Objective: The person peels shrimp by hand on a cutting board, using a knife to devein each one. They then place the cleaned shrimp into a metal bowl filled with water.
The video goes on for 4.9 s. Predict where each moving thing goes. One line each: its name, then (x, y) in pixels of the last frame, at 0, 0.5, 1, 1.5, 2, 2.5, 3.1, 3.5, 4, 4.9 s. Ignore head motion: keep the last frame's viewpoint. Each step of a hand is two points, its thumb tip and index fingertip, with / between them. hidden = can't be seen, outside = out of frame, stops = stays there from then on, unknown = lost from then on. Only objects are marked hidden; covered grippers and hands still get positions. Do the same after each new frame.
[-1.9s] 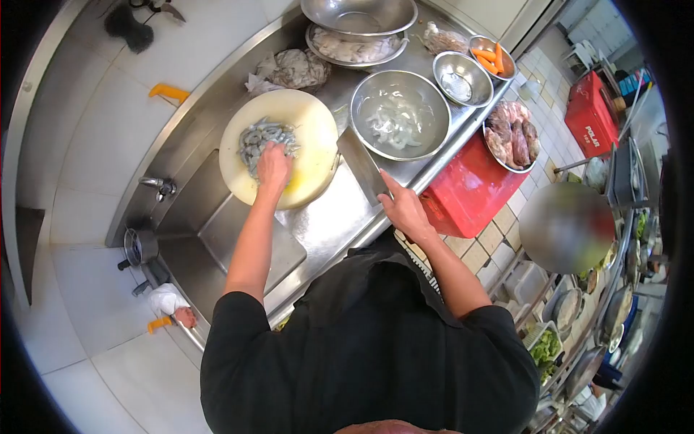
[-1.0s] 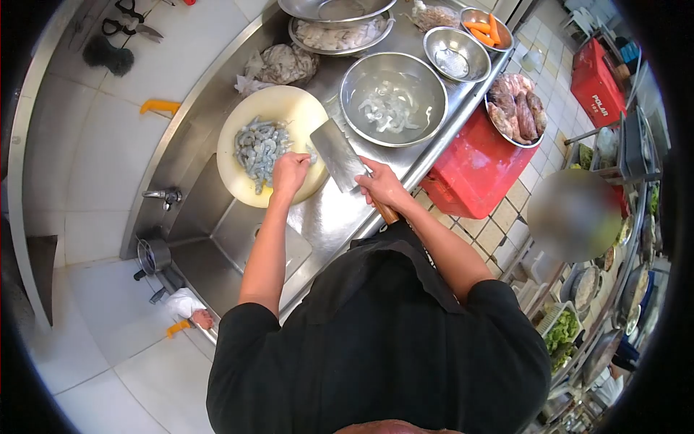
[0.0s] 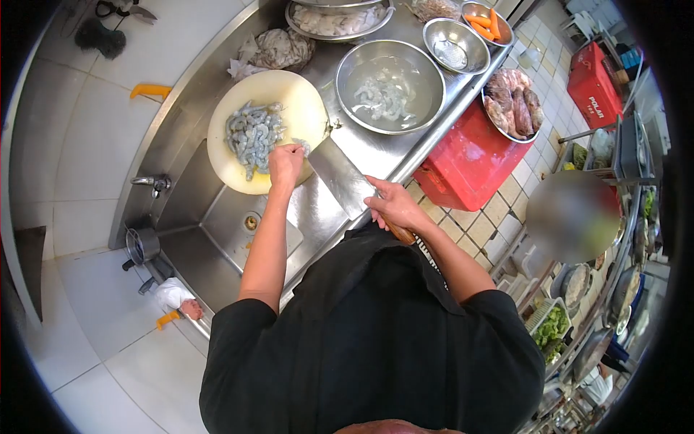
cleaver with wooden handle: (348, 184) (351, 174) (351, 170) (352, 168) (339, 175) (351, 158) (340, 157) (348, 177) (347, 173) (349, 171)
raw gray shrimp: (304, 146) (303, 148) (306, 146) (307, 126) hidden hidden hidden hidden hidden hidden
raw gray shrimp: hidden hidden hidden hidden (279, 119) (304, 141) stops
left hand: (302, 149)/(300, 147) (302, 149)/(299, 148) (308, 155)/(300, 158) (324, 128)/(312, 113) (283, 121)/(280, 117) (303, 149)/(300, 144) (302, 146)/(300, 140) (304, 149)/(300, 145) (303, 149)/(299, 146) (310, 150)/(303, 150)
right hand: (366, 202)/(366, 178) (366, 193)/(367, 167) (368, 190)/(368, 165) (369, 190)/(370, 165) (360, 190)/(353, 165) (366, 176)/(370, 152) (353, 173)/(355, 151) (363, 196)/(366, 173) (365, 190)/(365, 167) (367, 189)/(367, 165)

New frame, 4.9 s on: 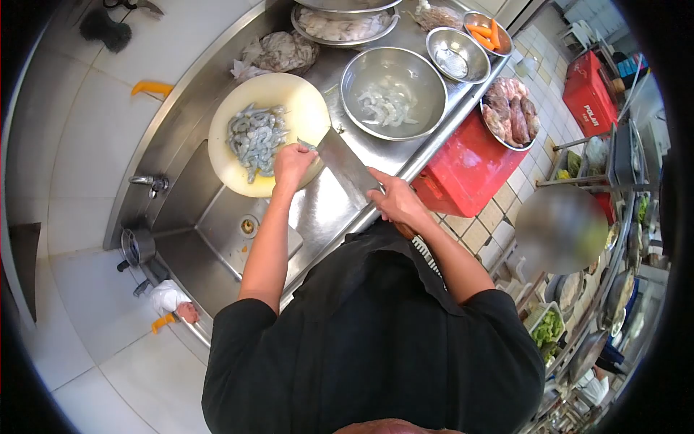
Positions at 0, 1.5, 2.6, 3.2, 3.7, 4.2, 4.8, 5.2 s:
cleaver with wooden handle: (354, 176) (373, 160) (341, 169) (347, 195) (353, 174) (352, 176) (358, 174) (350, 177)
raw gray shrimp: hidden (310, 136) (304, 148) (304, 154) (305, 154) (296, 153) (306, 148) (291, 151)
left hand: (313, 154)/(306, 154) (304, 140)/(306, 131) (302, 152)/(301, 148) (303, 155)/(301, 154) (302, 155)/(301, 154) (302, 161)/(297, 162) (311, 156)/(306, 158) (295, 157)/(291, 156)
right hand: (372, 193)/(371, 170) (389, 181)/(391, 153) (355, 186)/(356, 165) (366, 210)/(367, 187) (368, 195)/(370, 171) (369, 196)/(371, 175) (372, 196)/(374, 172) (366, 198)/(368, 177)

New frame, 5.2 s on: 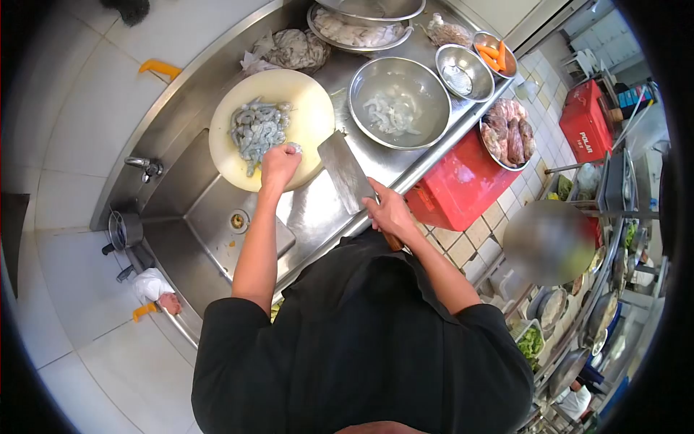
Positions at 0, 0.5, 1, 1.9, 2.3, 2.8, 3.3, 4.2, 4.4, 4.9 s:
cleaver with wooden handle: (351, 180) (355, 178) (354, 167) (343, 158) (342, 159) (347, 180) (350, 183) (352, 179) stops
raw gray shrimp: hidden hidden (296, 120) (309, 140) (310, 141) (309, 143) (307, 147) (299, 154) (292, 152) hidden
left hand: (297, 155)/(293, 154) (291, 124)/(291, 119) (291, 124)/(290, 119) (306, 148)/(306, 141) (307, 149)/(306, 141) (307, 150)/(305, 143) (307, 151)/(306, 149) (299, 165)/(295, 164) (297, 162)/(291, 160) (278, 136)/(281, 130)
right hand: (366, 201)/(369, 182) (369, 202)/(371, 180) (369, 193)/(371, 168) (353, 173)/(356, 156) (354, 176)/(356, 157) (361, 198)/(361, 178) (365, 200)/(369, 179) stops

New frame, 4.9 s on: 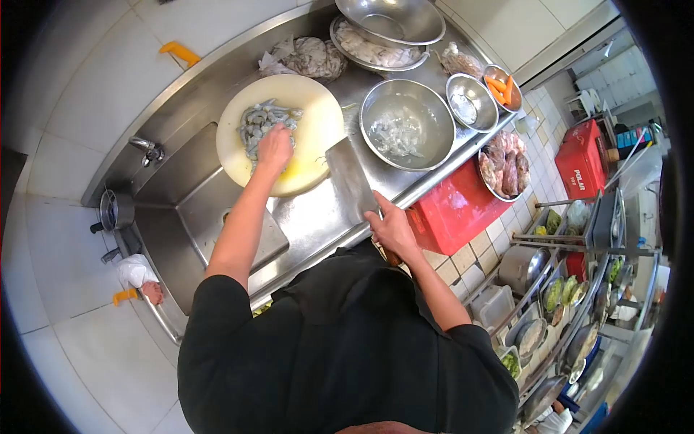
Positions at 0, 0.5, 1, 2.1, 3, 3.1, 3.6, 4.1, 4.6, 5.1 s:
cleaver with wooden handle: (356, 189) (370, 179) (351, 181) (351, 196) (359, 193) (358, 192) (355, 193) (362, 191) (362, 183) (356, 185)
raw gray shrimp: hidden (305, 147) (316, 155) (315, 155) (313, 158) (314, 159) (299, 165) hidden hidden hidden
raw gray shrimp: hidden hidden hidden hidden hidden hidden hidden hidden (292, 152) (316, 155)
left hand: (287, 140)/(290, 135) (308, 152)/(302, 148) (311, 159)/(312, 155) (312, 160)/(314, 155) (312, 161)/(311, 159) (313, 161)/(311, 160) (300, 173)/(293, 169) (278, 165)/(280, 161) (297, 159)/(295, 144) (311, 162)/(312, 160)
right hand: (369, 215)/(372, 195) (381, 202)/(389, 180) (363, 201)/(365, 184) (361, 214)/(359, 198) (370, 214)/(372, 193) (370, 214)/(372, 192) (367, 214)/(369, 194) (373, 214)/(378, 194) (374, 207)/(379, 184) (368, 204)/(369, 188)

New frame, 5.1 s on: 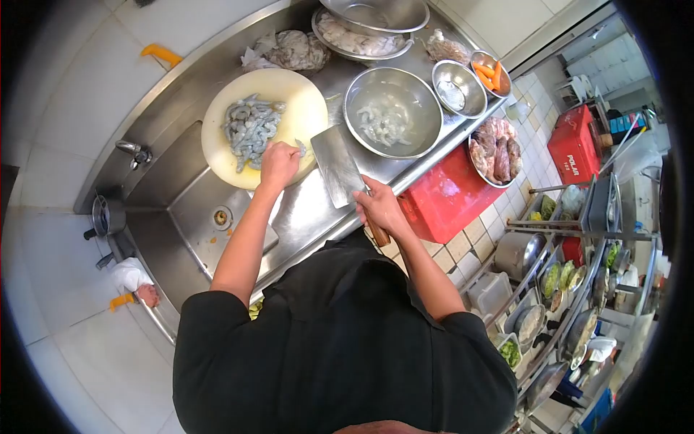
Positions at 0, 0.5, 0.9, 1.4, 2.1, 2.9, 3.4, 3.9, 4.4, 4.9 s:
cleaver with wooden handle: (342, 176) (333, 169) (337, 186) (339, 190) (345, 182) (350, 183) (327, 187) (360, 171) (339, 168) (334, 164)
raw gray shrimp: hidden hidden hidden hidden hidden hidden hidden (293, 136) (304, 144) (306, 144)
left hand: (296, 155)/(297, 153) (295, 153)/(299, 150) (299, 154)/(297, 151) (297, 154)/(296, 153) (299, 156)/(297, 155) (291, 160)/(285, 154) (268, 160)/(268, 154) (292, 143)/(290, 135) (299, 149)/(301, 147) (298, 149)/(303, 145)
right hand: (355, 195)/(355, 178) (344, 185)/(343, 170) (349, 205)/(345, 191) (352, 208)/(349, 192) (358, 202)/(361, 184) (362, 204)/(365, 185) (343, 207)/(346, 187) (371, 196)/(377, 176) (350, 184)/(353, 168) (344, 179)/(348, 165)

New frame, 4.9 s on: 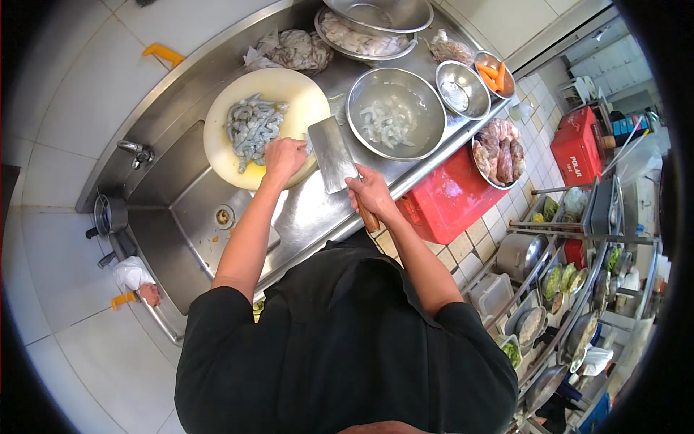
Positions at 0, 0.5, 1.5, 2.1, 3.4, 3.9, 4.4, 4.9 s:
cleaver with wooden handle: (336, 165) (341, 191) (343, 190) (343, 186) (350, 174) (345, 176) (333, 173) (339, 199)
raw gray shrimp: hidden hidden hidden hidden (288, 137) (302, 150) (302, 152) (299, 155)
left hand: (300, 150)/(305, 146) (303, 151)/(304, 151) (302, 154)/(299, 153) (307, 160)/(302, 161) (290, 139)/(290, 136) (299, 156)/(301, 155) stops
right hand: (346, 181)/(351, 166) (353, 209)/(349, 195) (358, 207)/(356, 190) (358, 205)/(360, 187) (364, 199)/(367, 179) (357, 193)/(354, 180) (345, 189)/(342, 178) (354, 217)/(350, 202)

